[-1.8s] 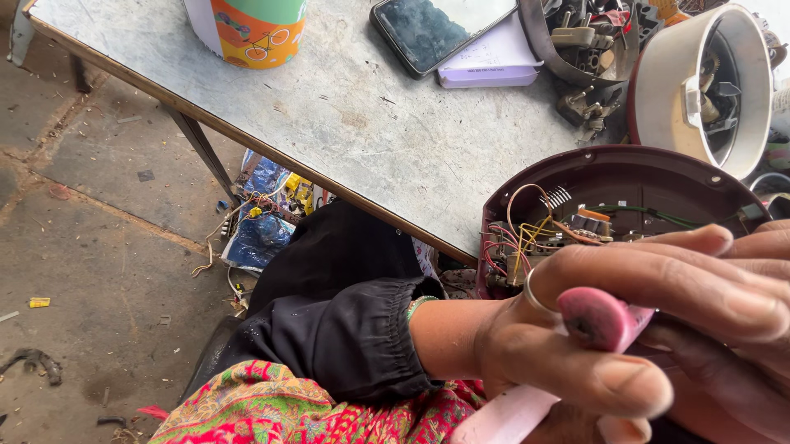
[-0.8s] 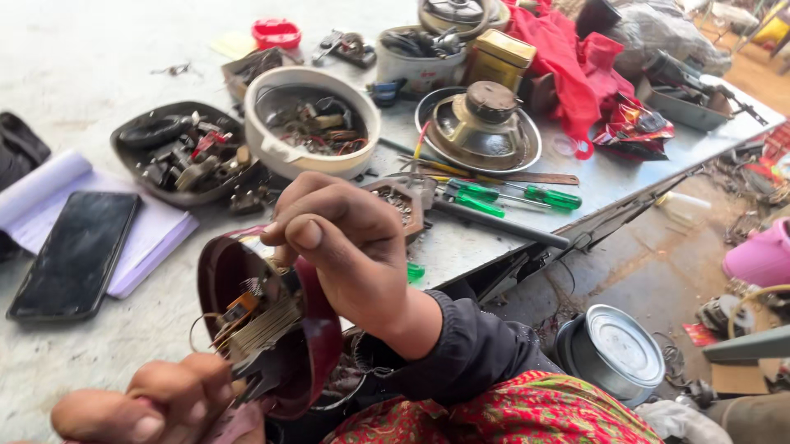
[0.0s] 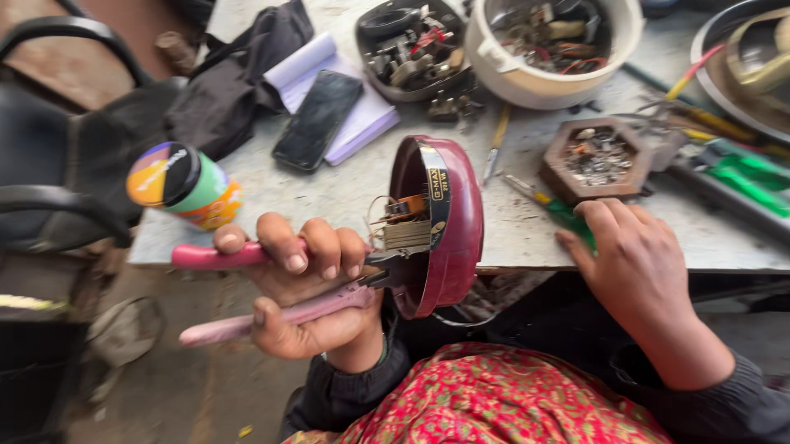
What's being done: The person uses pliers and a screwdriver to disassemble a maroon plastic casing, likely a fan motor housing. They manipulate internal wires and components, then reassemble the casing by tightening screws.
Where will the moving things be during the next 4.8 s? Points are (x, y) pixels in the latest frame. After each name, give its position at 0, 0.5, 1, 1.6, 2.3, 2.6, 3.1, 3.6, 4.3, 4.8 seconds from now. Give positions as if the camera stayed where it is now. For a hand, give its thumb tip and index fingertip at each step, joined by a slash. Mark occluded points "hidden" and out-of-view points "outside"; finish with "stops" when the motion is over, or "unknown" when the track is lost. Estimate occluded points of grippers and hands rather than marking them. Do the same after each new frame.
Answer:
maroon plastic casing with wiring: (434, 227) (463, 223) (476, 222) (476, 230) (473, 230) (471, 231) (467, 233) (442, 238) (451, 234) (448, 239)
pink-handled pliers: (302, 281) (328, 265) (341, 258) (339, 259) (334, 259) (334, 258) (332, 253) (319, 256) (323, 247) (326, 245)
green and yellow screwdriver: (551, 205) (626, 280) (595, 286) (587, 281) (581, 281) (584, 275) (591, 267) (565, 278) (571, 285) (565, 289)
left hand: (262, 314)/(243, 251) (268, 289)/(266, 236) (281, 279)/(275, 230) (283, 278)/(277, 230) (277, 278)/(272, 230) (280, 276)/(271, 227) (284, 265)/(278, 223) (276, 261)/(270, 217) (279, 254)/(278, 208) (281, 246)/(283, 202)
right hand: (563, 236)/(585, 211) (587, 317)/(560, 286) (571, 315)/(534, 310) (566, 302)/(535, 308) (565, 307)/(534, 315) (569, 305)/(534, 307) (567, 320)/(531, 309) (553, 345)/(517, 302) (558, 314)/(526, 323) (543, 320)/(517, 324)

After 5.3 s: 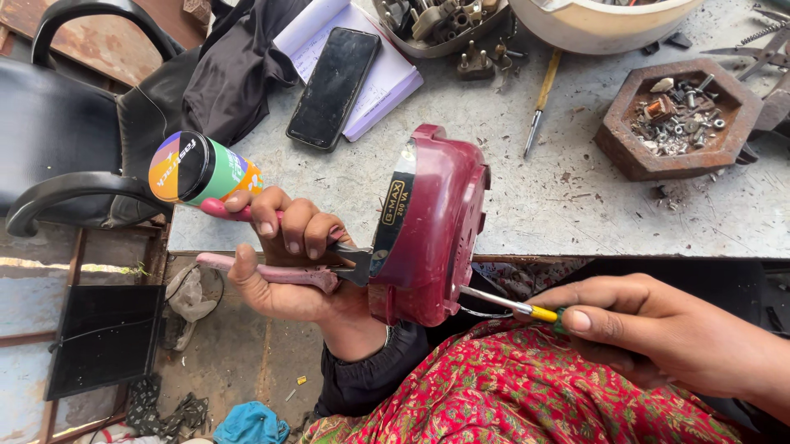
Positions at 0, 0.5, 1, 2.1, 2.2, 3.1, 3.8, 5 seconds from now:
maroon plastic casing with wiring: (428, 226) (426, 225) (430, 227) (424, 218) (423, 219) (421, 208) stops
pink-handled pliers: (291, 250) (290, 250) (283, 255) (279, 256) (278, 256) (277, 248) stops
green and yellow screwdriver: (555, 317) (547, 318) (559, 312) (555, 290) (556, 289) (550, 272) (550, 275) (550, 283)
left hand: (242, 255)/(233, 217) (240, 257)/(230, 217) (238, 265)/(230, 221) (239, 263)/(221, 222) (235, 266)/(216, 222) (234, 247)/(223, 210) (231, 251)/(221, 210) (238, 246)/(241, 213)
right hand: (573, 319)/(545, 315) (564, 317)/(540, 313) (565, 313)/(531, 302) (573, 334)/(529, 274) (579, 329)/(530, 272) (567, 312)/(514, 253) (548, 301)/(520, 271) (596, 329)/(509, 273)

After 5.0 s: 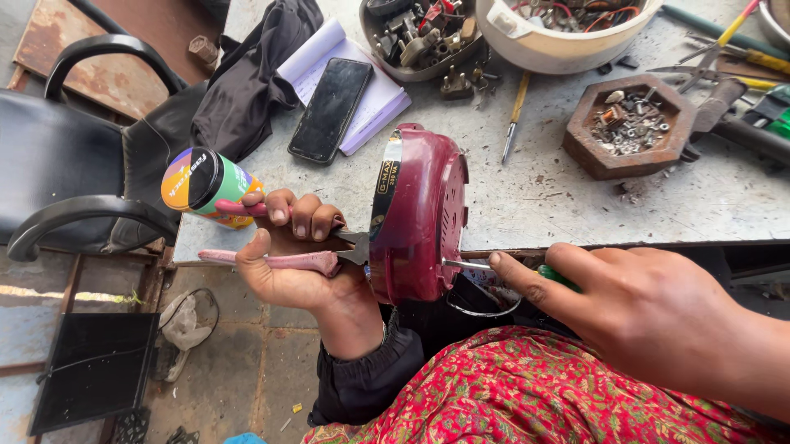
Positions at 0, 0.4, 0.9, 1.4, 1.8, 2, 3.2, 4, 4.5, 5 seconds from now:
maroon plastic casing with wiring: (418, 215) (421, 208) (422, 213) (421, 216) (509, 187) (459, 214) (488, 175) stops
pink-handled pliers: (291, 239) (293, 238) (293, 238) (290, 242) (405, 184) (456, 164) (570, 157) (550, 184) (541, 190) (568, 184)
green and yellow screwdriver: (537, 273) (530, 271) (534, 276) (540, 258) (616, 213) (646, 196) (632, 196) stops
left hand: (256, 236)/(259, 208) (260, 237)/(246, 198) (265, 233)/(258, 201) (257, 238)/(253, 205) (405, 160)/(373, 105) (508, 164)/(466, 100) (553, 210)/(568, 72) (563, 218)/(496, 90) (566, 202)/(491, 118) (566, 260)/(541, 167)
right hand: (580, 312)/(500, 262) (530, 274)/(511, 271) (532, 301)/(496, 266) (565, 294)/(497, 242) (627, 196)/(614, 167) (622, 212)/(611, 179) (622, 112)/(645, 47) (568, 146)/(571, 77) (537, 305)/(535, 65) (510, 192)/(543, 89)

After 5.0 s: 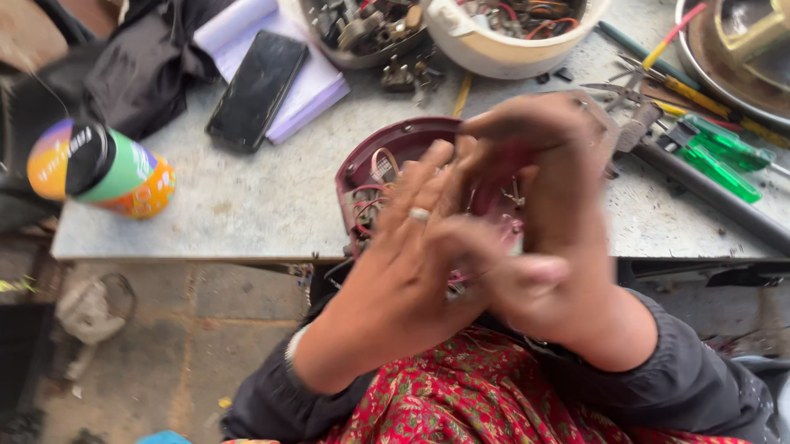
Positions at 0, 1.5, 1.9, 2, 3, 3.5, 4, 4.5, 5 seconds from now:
maroon plastic casing with wiring: (430, 203) (431, 207) (425, 211) (418, 212) (399, 196) stops
pink-handled pliers: (512, 216) (531, 230) (484, 236) (474, 245) (485, 200) (491, 173) (457, 175) (437, 170) (436, 166)
left hand: (500, 281)/(485, 189) (383, 268)/(360, 174) (420, 287)/(374, 169) (454, 302)/(405, 153) (483, 297)/(510, 238) (487, 233)/(499, 186) (477, 189)/(501, 136) (471, 179)/(484, 126) (471, 169)/(487, 128)
right hand: (453, 217)/(497, 111) (569, 242)/(565, 200) (554, 241)/(531, 204) (551, 251)/(521, 214) (482, 409)/(420, 361) (480, 226)/(424, 236) (509, 85)/(455, 101) (457, 16)/(430, 35) (452, 1)/(430, 14)

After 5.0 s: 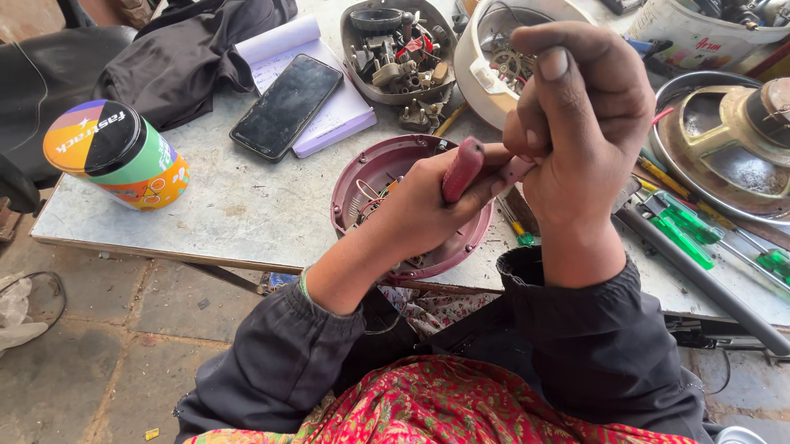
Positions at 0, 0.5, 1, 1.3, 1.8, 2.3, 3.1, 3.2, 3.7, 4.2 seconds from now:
pink-handled pliers: (488, 175) (506, 175) (495, 175) (498, 164) (497, 163) (500, 162) (512, 165) stops
left hand: (502, 187)/(518, 156) (516, 192)/(545, 169) (514, 189)/(542, 167) (516, 185)/(544, 156) (515, 182)/(538, 147) (516, 185)/(534, 148) (505, 198)/(520, 187) (505, 202)/(524, 185) (519, 207)/(538, 175) (506, 217)/(518, 184)
right hand: (558, 51)/(531, 56) (632, 88)/(595, 89) (605, 68)/(573, 70) (599, 35)/(570, 44) (592, 28)/(575, 44) (587, 38)/(587, 40) (657, 83)/(464, 147) (633, 96)/(474, 150) (578, 162)/(515, 185) (483, 155)/(547, 84)

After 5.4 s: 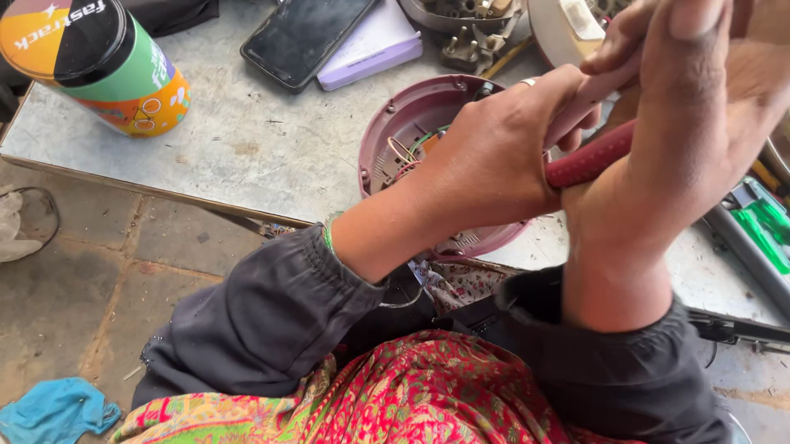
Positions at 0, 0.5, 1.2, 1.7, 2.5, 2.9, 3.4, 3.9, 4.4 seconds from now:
pink-handled pliers: (586, 133) (604, 128) (612, 134) (609, 122) (573, 124) (617, 103) (576, 101) (591, 99) (587, 108)
left hand: (606, 175)/(593, 87) (598, 192)/(571, 59) (599, 195)/(586, 105) (603, 170)/(570, 144) (580, 147)/(576, 101) (573, 169)/(579, 138) (578, 170)/(582, 54) (595, 172)/(572, 62) (619, 166)/(559, 89)
right hand: (651, 130)/(715, 62) (677, 115)/(643, 52) (715, 59)/(614, 32) (773, 27)/(638, 119) (631, 6)/(641, 26) (624, 42)/(631, 6) (598, 23)/outside (660, 33)/outside (710, 13)/outside

